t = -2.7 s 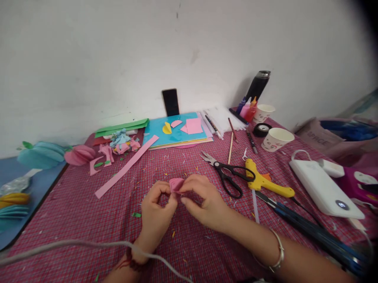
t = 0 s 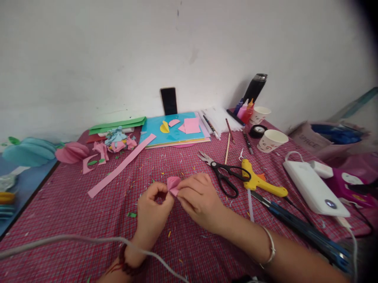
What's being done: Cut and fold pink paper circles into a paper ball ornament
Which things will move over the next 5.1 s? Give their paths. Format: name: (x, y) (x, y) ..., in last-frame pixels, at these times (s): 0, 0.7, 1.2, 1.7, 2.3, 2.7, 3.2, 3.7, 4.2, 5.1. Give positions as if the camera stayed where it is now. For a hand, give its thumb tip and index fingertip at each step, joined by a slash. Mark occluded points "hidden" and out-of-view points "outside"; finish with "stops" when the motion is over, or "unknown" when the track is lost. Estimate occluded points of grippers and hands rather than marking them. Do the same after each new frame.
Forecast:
right hand: (180, 194)/(176, 198) (181, 196)/(170, 183) (181, 195)/(170, 185) (180, 196)/(175, 193) (181, 199)/(170, 183) (181, 198)/(170, 186) (182, 196)/(171, 191) (181, 198)/(170, 182) (181, 197)/(171, 187) (180, 196)/(172, 183)

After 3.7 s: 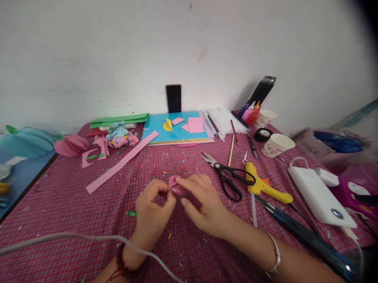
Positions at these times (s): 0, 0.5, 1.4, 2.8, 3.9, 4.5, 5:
stack of folded pink paper circles: (175, 184) (174, 183) (177, 186) (184, 187) (185, 193) (187, 188) (187, 186)
left hand: (168, 192)/(171, 195) (167, 191)/(169, 195) (169, 192)/(172, 195) (176, 195)/(177, 201) (132, 176)/(129, 185) (182, 195)/(182, 200) (181, 198)/(181, 196)
right hand: (185, 200)/(175, 182) (185, 198)/(175, 188) (184, 197)/(176, 184) (183, 196)/(183, 197) (184, 193)/(187, 193) (184, 191)/(188, 192) (186, 188)/(187, 189)

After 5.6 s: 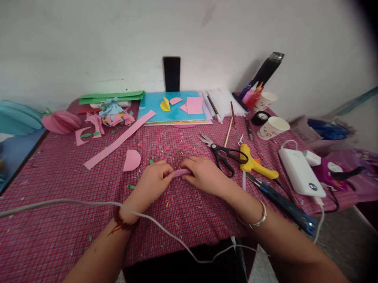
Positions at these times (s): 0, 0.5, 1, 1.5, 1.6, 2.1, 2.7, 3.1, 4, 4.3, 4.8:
stack of folded pink paper circles: (181, 172) (177, 170) (177, 169) (179, 160) (179, 160) (171, 158) (169, 156) (170, 158) (169, 159) (168, 157) (168, 162)
left hand: (174, 172)/(170, 181) (171, 170)/(168, 178) (171, 169)/(172, 174) (181, 168)/(181, 169) (180, 169)/(181, 168) (169, 163)/(169, 171) (170, 163)/(171, 167) (168, 163)/(166, 172) (171, 164)/(173, 157) (170, 163)/(171, 154) (169, 167)/(168, 154)
right hand: (183, 174)/(184, 173) (184, 172)/(187, 175) (182, 169)/(185, 172) (183, 162)/(189, 167) (183, 163)/(188, 168) (186, 172)/(178, 148) (185, 174)/(174, 154) (186, 173)/(175, 164) (183, 177)/(178, 150) (184, 177)/(175, 158) (185, 176)/(172, 166)

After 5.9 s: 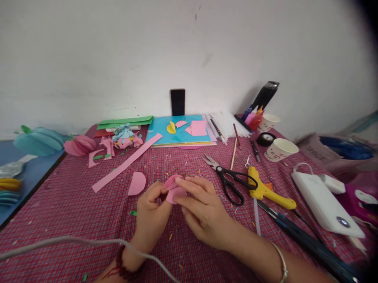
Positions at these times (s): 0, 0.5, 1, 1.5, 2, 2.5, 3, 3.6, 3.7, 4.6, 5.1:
right hand: (188, 205)/(173, 199) (187, 205)/(172, 199) (188, 204)/(173, 199) (188, 201)/(173, 198) (191, 202)/(180, 198) (194, 199)/(179, 194) (191, 202)/(181, 177) (190, 203)/(179, 177) (190, 203)/(179, 178) (191, 200)/(184, 176) (189, 206)/(172, 196)

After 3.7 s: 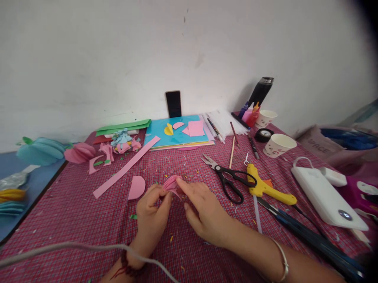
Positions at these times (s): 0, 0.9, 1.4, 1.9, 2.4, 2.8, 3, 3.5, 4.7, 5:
stack of folded pink paper circles: (171, 185) (172, 185) (171, 186) (173, 186) (175, 191) stops
right hand: (188, 205)/(175, 180) (189, 202)/(181, 178) (187, 207)/(169, 199) (183, 208)/(175, 194) (182, 201)/(181, 206) (182, 202)/(180, 206) (182, 202)/(178, 205) (183, 201)/(177, 204) (181, 208)/(176, 204) (181, 207)/(177, 204)

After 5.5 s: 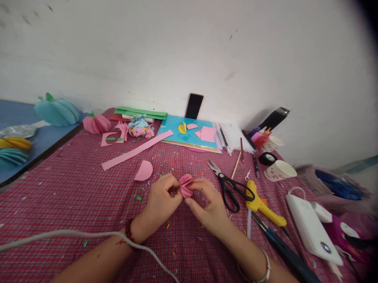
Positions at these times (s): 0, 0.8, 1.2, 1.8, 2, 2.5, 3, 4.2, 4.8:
stack of folded pink paper circles: (186, 186) (186, 185) (186, 185) (188, 186) (189, 192) (197, 187) (197, 186) (194, 190) (193, 187)
left hand: (180, 188)/(176, 195) (178, 188)/(176, 195) (178, 188)/(176, 194) (179, 192)/(176, 199) (180, 199)/(178, 203) (186, 197)/(187, 200) (183, 191)/(185, 198) (184, 191)/(184, 198) (188, 193)/(189, 194)
right hand: (188, 198)/(187, 191) (187, 198)/(188, 190) (188, 198)/(189, 190) (193, 191)/(193, 180) (186, 199)/(186, 189) (199, 189)/(197, 189) (198, 188)/(198, 188) (193, 195)/(195, 198) (195, 190)/(196, 192)

